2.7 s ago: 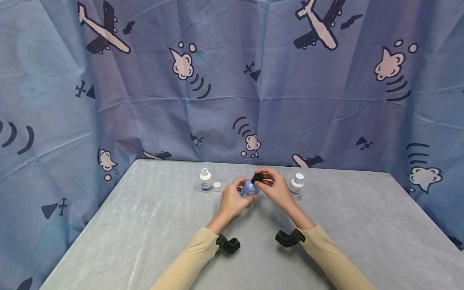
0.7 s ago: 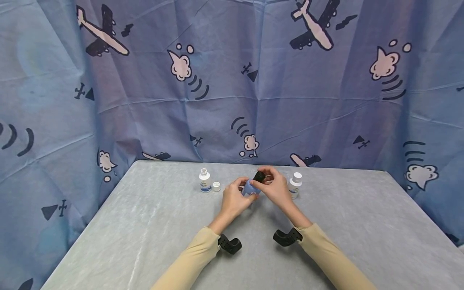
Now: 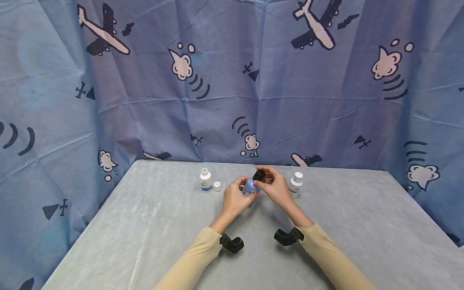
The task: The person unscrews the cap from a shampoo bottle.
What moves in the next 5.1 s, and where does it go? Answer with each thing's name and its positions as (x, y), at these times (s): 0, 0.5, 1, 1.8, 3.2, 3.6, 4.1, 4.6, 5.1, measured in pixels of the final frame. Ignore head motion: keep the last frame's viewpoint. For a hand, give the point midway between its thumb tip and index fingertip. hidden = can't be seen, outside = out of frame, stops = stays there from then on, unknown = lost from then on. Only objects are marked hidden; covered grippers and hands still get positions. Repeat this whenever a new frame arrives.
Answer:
black bottle cap: (259, 176) (260, 176) (258, 177) (259, 175) (266, 176) (265, 176) (264, 180) (262, 188) (260, 191)
left hand: (262, 185) (262, 185) (261, 186) (261, 186) (259, 181) (257, 181) (255, 183) (251, 184) (250, 190)
right hand: (263, 174) (264, 174) (262, 175) (263, 174) (270, 175) (270, 176) (270, 179) (268, 187) (266, 189)

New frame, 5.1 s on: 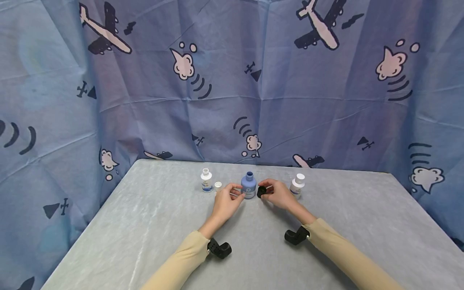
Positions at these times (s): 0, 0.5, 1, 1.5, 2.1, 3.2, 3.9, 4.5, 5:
left hand: (251, 191) (258, 194) (267, 196) (279, 199) (291, 194) (303, 187) stops
right hand: (268, 190) (273, 188) (284, 191) (299, 195) (314, 190) (318, 179) (311, 178) stops

